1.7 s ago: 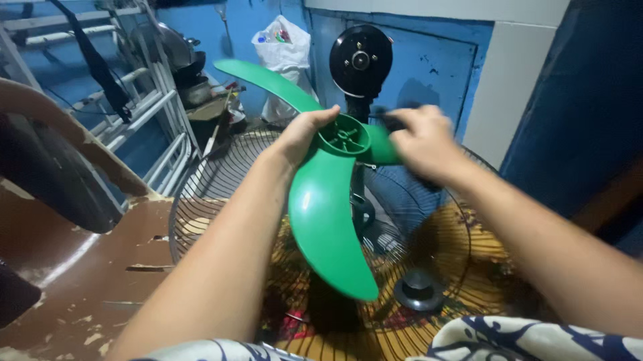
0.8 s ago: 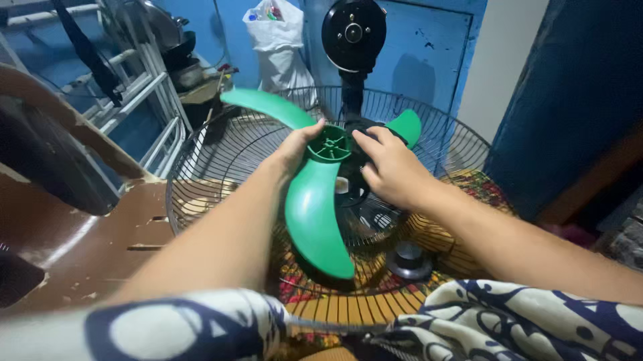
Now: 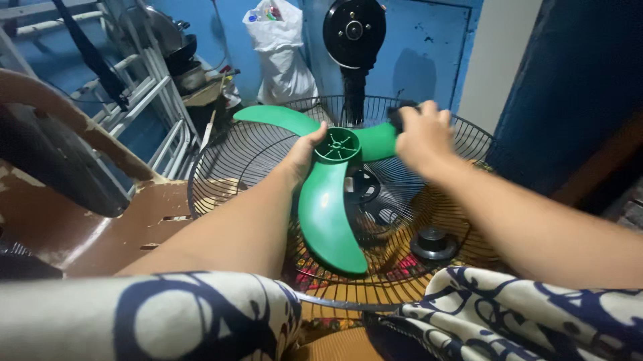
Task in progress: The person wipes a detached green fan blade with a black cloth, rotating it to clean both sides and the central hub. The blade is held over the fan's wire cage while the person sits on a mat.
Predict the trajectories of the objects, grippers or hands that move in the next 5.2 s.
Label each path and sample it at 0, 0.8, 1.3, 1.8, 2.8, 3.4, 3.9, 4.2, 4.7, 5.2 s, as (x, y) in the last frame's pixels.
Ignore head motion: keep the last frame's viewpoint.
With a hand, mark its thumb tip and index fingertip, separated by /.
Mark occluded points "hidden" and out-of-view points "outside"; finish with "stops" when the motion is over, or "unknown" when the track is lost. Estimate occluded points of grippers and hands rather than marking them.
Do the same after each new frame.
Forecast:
black cloth: (401, 115) (372, 127) (369, 130) (378, 116) (419, 120) (386, 130) (384, 138) (402, 131) (385, 135) (399, 138)
left hand: (324, 120)/(342, 138) (318, 115)/(337, 133) (324, 118)/(339, 136) (316, 117)/(336, 132) (321, 119)/(337, 133) (336, 128)/(350, 148) stops
right hand: (402, 137)/(395, 113) (375, 128)/(368, 106) (371, 137)/(362, 120) (381, 126)/(370, 104) (422, 125)/(420, 103) (390, 142)/(389, 118) (393, 146)/(387, 132) (401, 140)/(402, 122) (389, 143)/(390, 122) (406, 147)/(408, 123)

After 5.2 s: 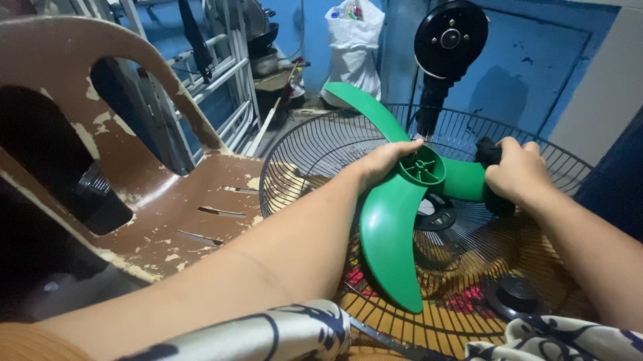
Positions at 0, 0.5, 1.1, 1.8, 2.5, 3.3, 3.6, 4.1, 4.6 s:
black cloth: (489, 160) (487, 160) (489, 159) (481, 157) (491, 159) (448, 159) (498, 159) (480, 159) (457, 159)
right hand: (496, 173)/(503, 147) (493, 172)/(501, 146) (495, 172)/(502, 146) (488, 166)/(495, 142) (494, 172)/(502, 152) (455, 165)/(449, 142) (502, 171)/(505, 146) (490, 169)/(491, 149) (462, 170)/(461, 146)

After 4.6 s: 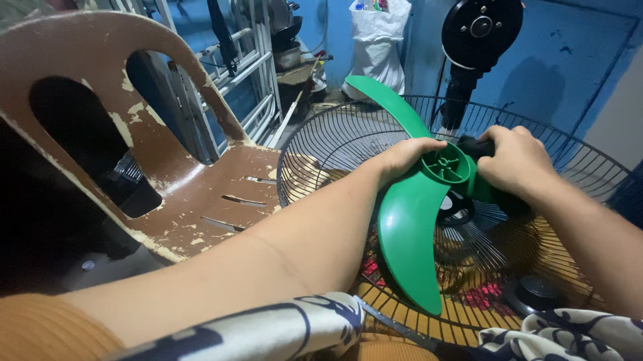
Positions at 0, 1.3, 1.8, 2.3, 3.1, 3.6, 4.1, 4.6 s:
black cloth: (479, 153) (475, 149) (474, 148) (474, 151) (501, 156) (471, 151) (468, 153) (499, 151)
right hand: (485, 165)/(484, 140) (480, 160)/(479, 137) (482, 160)/(479, 138) (481, 161)/(479, 139) (510, 163)/(507, 137) (474, 162)/(472, 138) (472, 158)/(468, 135) (503, 158)/(506, 133)

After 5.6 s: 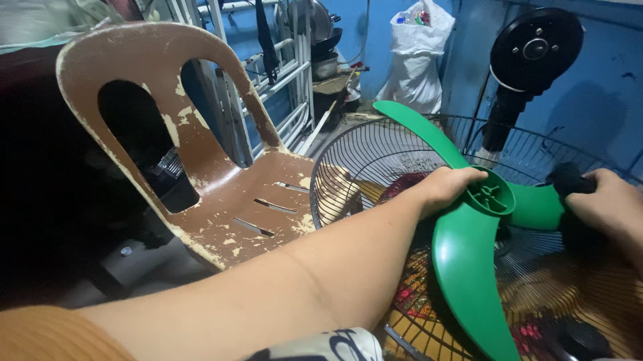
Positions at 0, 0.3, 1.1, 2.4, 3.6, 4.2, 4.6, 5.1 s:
black cloth: (573, 196) (517, 189) (551, 203) (543, 203) (566, 193) (560, 197) (536, 221) (558, 227)
right hand: (564, 199)/(579, 178) (518, 189)/(518, 174) (544, 200)/(548, 177) (536, 195)/(536, 177) (560, 202)/(566, 181) (556, 212)/(563, 190) (518, 197)/(519, 192) (512, 196)/(530, 193)

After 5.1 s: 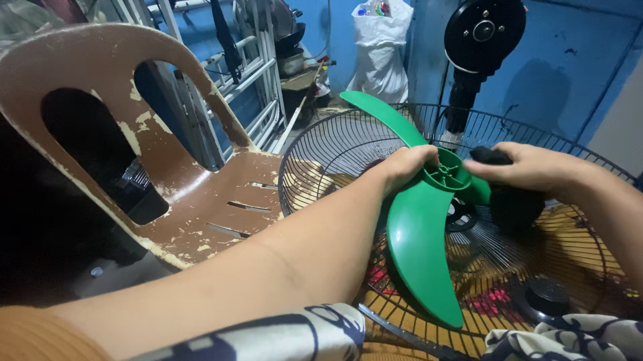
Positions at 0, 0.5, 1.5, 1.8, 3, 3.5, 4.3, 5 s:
black cloth: (510, 193) (503, 191) (494, 185) (514, 188) (527, 185) (530, 190) (512, 214) (524, 200)
right hand: (467, 168)/(485, 165) (464, 169)/(481, 162) (482, 166)/(483, 161) (503, 170)/(503, 158) (520, 170)/(527, 164) (516, 175)/(516, 172) (501, 182)/(514, 185) (506, 177)/(520, 180)

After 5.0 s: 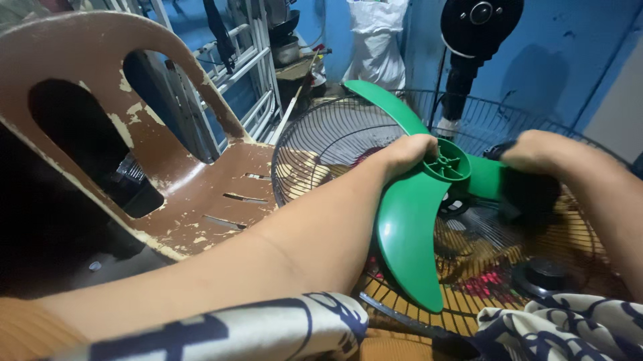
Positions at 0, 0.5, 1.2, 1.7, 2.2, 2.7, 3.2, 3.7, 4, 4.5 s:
green fan blade: (445, 162) (448, 161) (445, 159) (448, 160) (452, 164) (450, 159) (431, 145) (458, 115) (437, 127) (444, 126)
black cloth: (525, 187) (520, 189) (531, 181) (497, 186) (503, 187) (517, 182) (569, 152) (491, 138) (540, 140) (612, 150)
left hand: (437, 150)/(438, 160) (437, 151)/(439, 160) (435, 148)/(436, 158) (438, 148)/(439, 158) (440, 151)/(442, 160) (441, 147)/(446, 157) (428, 133)/(434, 139) (444, 110)/(450, 117) (430, 117)/(438, 127) (433, 121)/(442, 136)
right hand: (508, 163)/(522, 167) (499, 164)/(515, 166) (512, 160)/(525, 161) (454, 154)/(468, 159) (451, 152)/(471, 169) (471, 137)/(481, 157) (591, 89)/(587, 120) (558, 93)/(518, 105) (609, 93)/(579, 121) (621, 90)/(576, 94)

